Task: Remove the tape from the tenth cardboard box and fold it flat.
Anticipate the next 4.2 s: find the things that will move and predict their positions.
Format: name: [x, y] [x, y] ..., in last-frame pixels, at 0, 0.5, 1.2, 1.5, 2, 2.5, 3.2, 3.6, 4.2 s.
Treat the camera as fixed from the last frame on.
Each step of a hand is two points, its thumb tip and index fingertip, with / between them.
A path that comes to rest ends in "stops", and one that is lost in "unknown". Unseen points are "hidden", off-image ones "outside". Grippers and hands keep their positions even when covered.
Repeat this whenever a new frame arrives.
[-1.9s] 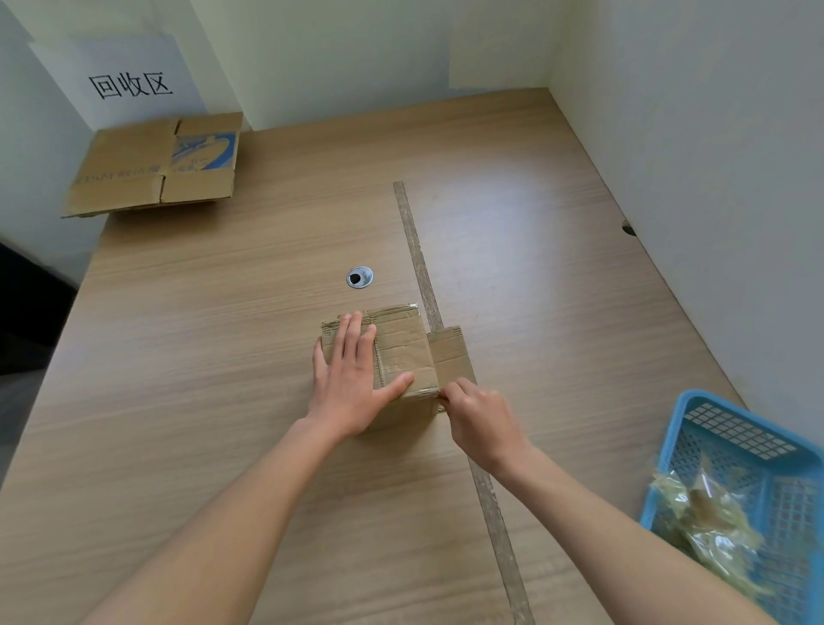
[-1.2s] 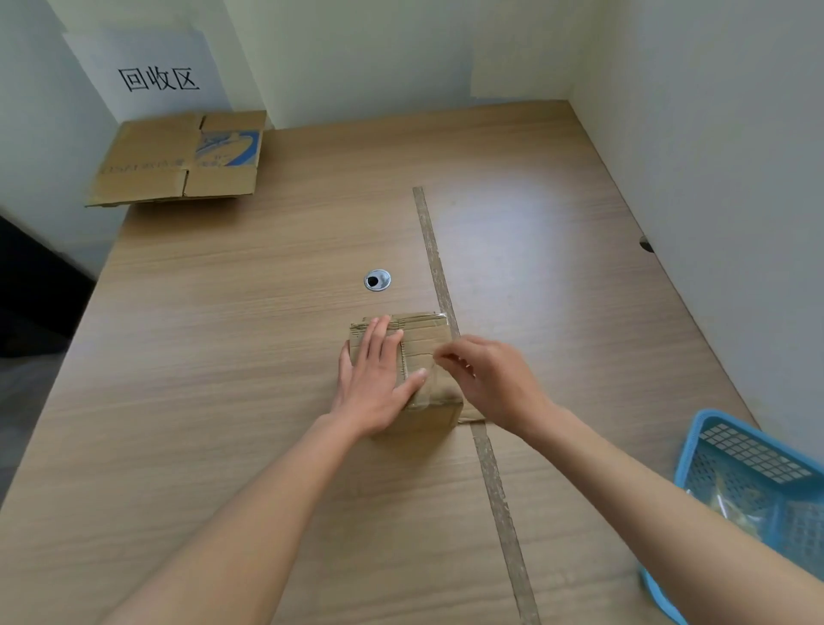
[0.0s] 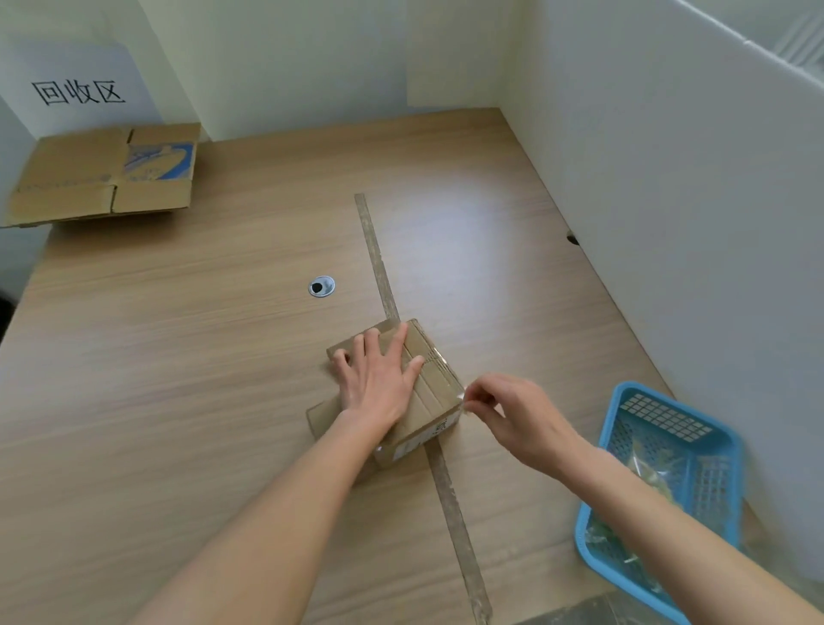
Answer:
small brown cardboard box with white label: [397, 393] [422, 425] [435, 411] [439, 410] [444, 409] [443, 411] [442, 411] [459, 412] [482, 413]
strip of clear packing tape: [453, 384] [435, 461] [470, 428] [477, 425] [483, 422] [486, 426] [484, 430] [491, 422] [540, 380]
left hand: [416, 354]/[400, 323] [441, 374]/[446, 339] [432, 356]/[424, 340] [433, 356]/[423, 340] [434, 356]/[423, 337] [436, 359]/[426, 339] [436, 360]/[425, 339] [441, 362]/[423, 346] [480, 379]/[505, 347]
right hand: [466, 405]/[471, 406] [477, 380]/[474, 372] [498, 411]/[486, 391] [509, 424]/[493, 392] [501, 434]/[503, 413] [517, 432]/[502, 408] [516, 439]/[520, 444] [507, 423]/[506, 427] [538, 392]/[527, 361]

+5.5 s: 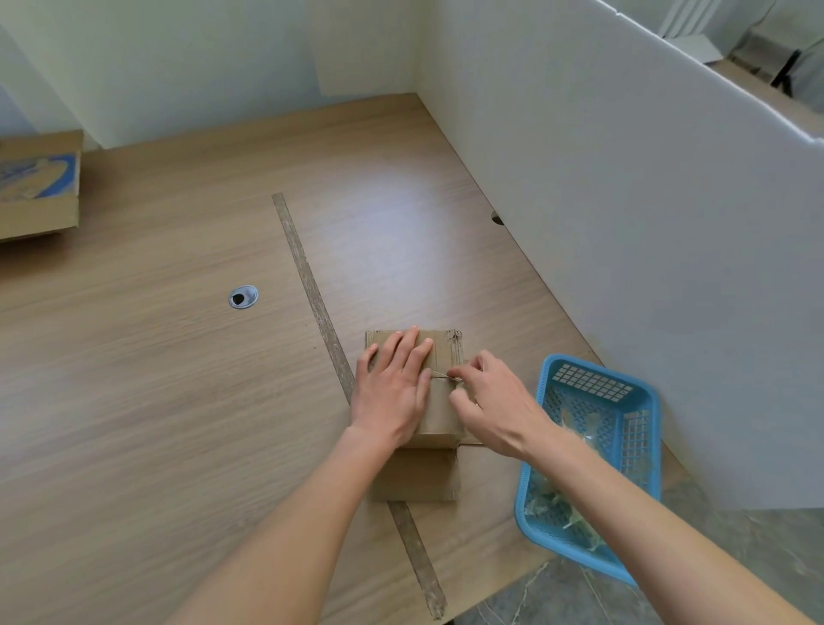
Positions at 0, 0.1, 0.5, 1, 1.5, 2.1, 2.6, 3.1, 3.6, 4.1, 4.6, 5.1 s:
small brown cardboard box with white label: [415, 402] [420, 407] [426, 415] [438, 397] [442, 411] [444, 395] [443, 391] [442, 388] [442, 389] [441, 388] [436, 395] [427, 397]
strip of clear packing tape: [448, 376] [450, 378] [448, 395] [442, 417] [454, 425] [504, 415] [480, 403] [572, 416] [588, 446] [577, 450] [563, 456] hidden
left hand: [426, 366]/[425, 334] [434, 363]/[422, 340] [438, 358]/[406, 354] [432, 347]/[397, 350] [429, 369]/[377, 339] [444, 366]/[441, 332] [433, 362]/[422, 330] [430, 360]/[416, 329] [428, 360]/[415, 329] [428, 360]/[415, 329] [430, 368]/[402, 345] [410, 369]/[357, 342]
right hand: [453, 385]/[449, 368] [445, 399]/[452, 375] [447, 404]/[458, 390] [490, 418]/[480, 420] [456, 425]/[468, 379] [510, 414]/[525, 429] [463, 437]/[471, 400] [572, 426]/[578, 420] [568, 453]/[590, 439] [588, 458]/[576, 458] [537, 402]/[556, 371] [459, 341]/[457, 328]

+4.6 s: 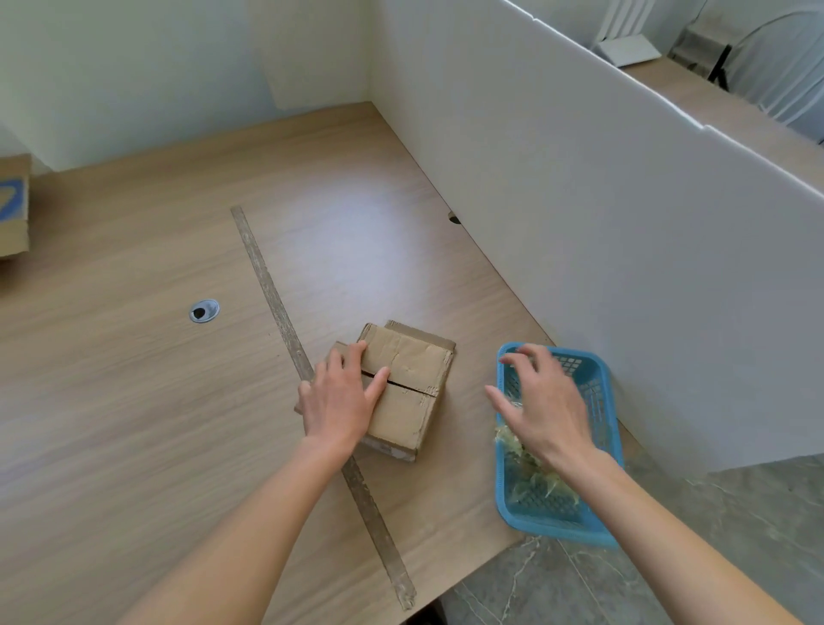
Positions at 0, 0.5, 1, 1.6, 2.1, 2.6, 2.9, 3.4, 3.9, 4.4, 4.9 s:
small brown cardboard box with white label: [393, 390] [381, 393] [383, 390] [387, 406] [361, 379] [337, 364] [304, 321] [279, 314] [256, 382] [264, 395] [244, 401]
left hand: [384, 364]/[358, 344] [362, 366]/[312, 345] [359, 349]/[348, 358] [388, 409]/[354, 352] [358, 359]/[318, 338] [290, 350]/[287, 335] [224, 316]/[227, 302] [219, 373]/[201, 333] [188, 436]/[193, 424] [249, 399]/[193, 356] [250, 366]/[228, 331]
right hand: [487, 388]/[504, 357] [406, 336]/[407, 323] [389, 368]/[406, 317] [378, 416]/[413, 328] [359, 383]/[418, 296] [347, 386]/[382, 311] [384, 317]/[363, 297] [357, 288]/[304, 248] [307, 363]/[246, 356] [270, 424]/[272, 385] [265, 349]/[262, 323]

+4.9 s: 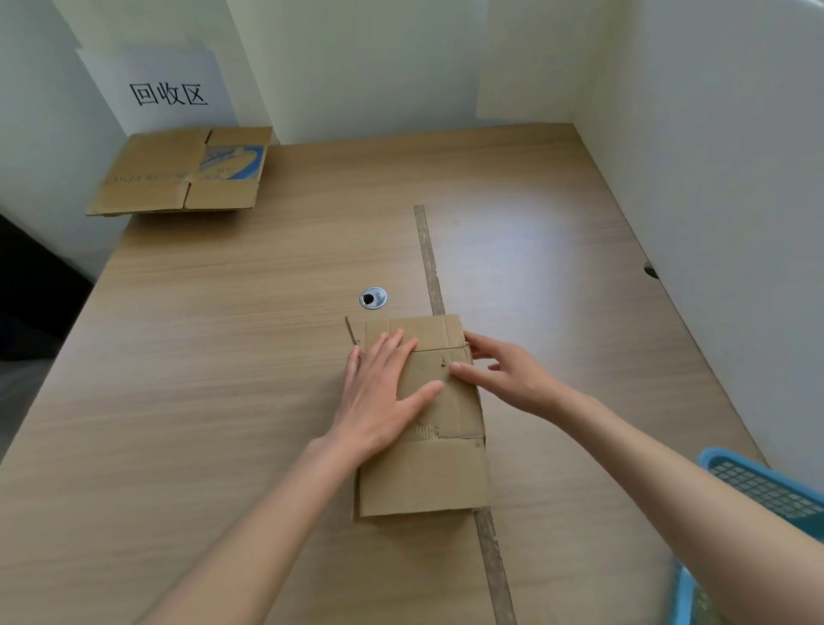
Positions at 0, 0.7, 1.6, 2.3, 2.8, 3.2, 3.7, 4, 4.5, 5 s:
small brown cardboard box with white label: [416, 412] [375, 436] [420, 478] [418, 471] [419, 468] [417, 469] [412, 487] [377, 468] outside outside
left hand: [436, 382]/[415, 334] [393, 403]/[401, 347] [417, 459]/[381, 408] [418, 472]/[400, 428] [415, 465]/[405, 423] [396, 465]/[381, 422] [379, 514]/[340, 454] [344, 487]/[317, 426] outside outside
right hand: [452, 367]/[447, 337] [427, 445]/[402, 388] [429, 445]/[449, 393] [430, 462]/[436, 418] [429, 460]/[434, 415] [450, 452]/[456, 411] [464, 507]/[468, 456] [427, 474]/[435, 416] [77, 384]/[80, 306] outside

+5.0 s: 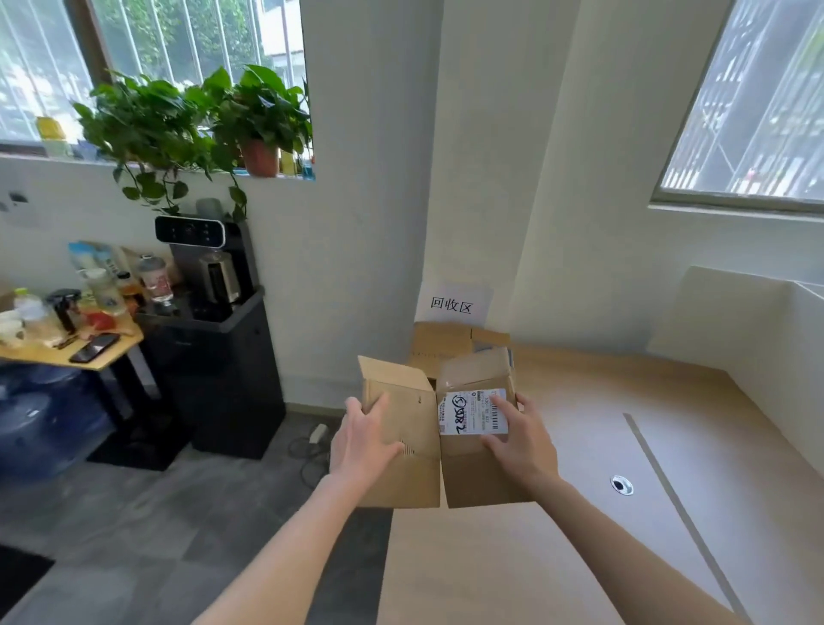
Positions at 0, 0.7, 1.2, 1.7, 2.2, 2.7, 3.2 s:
small brown cardboard box with white label: [439, 432] [389, 344] [416, 318] [453, 325] [459, 344] stops
left hand: [404, 442]/[382, 394] [362, 345]/[354, 309] [393, 318]/[392, 292] [436, 327]/[432, 310] [445, 341]/[442, 329] [453, 356]/[452, 344] [455, 346]/[454, 337]
right hand: [485, 434]/[494, 394] [421, 350]/[438, 324] [442, 319]/[458, 300] [470, 324]/[486, 315] [467, 339]/[480, 332] [461, 347]/[468, 338] [461, 340]/[469, 336]

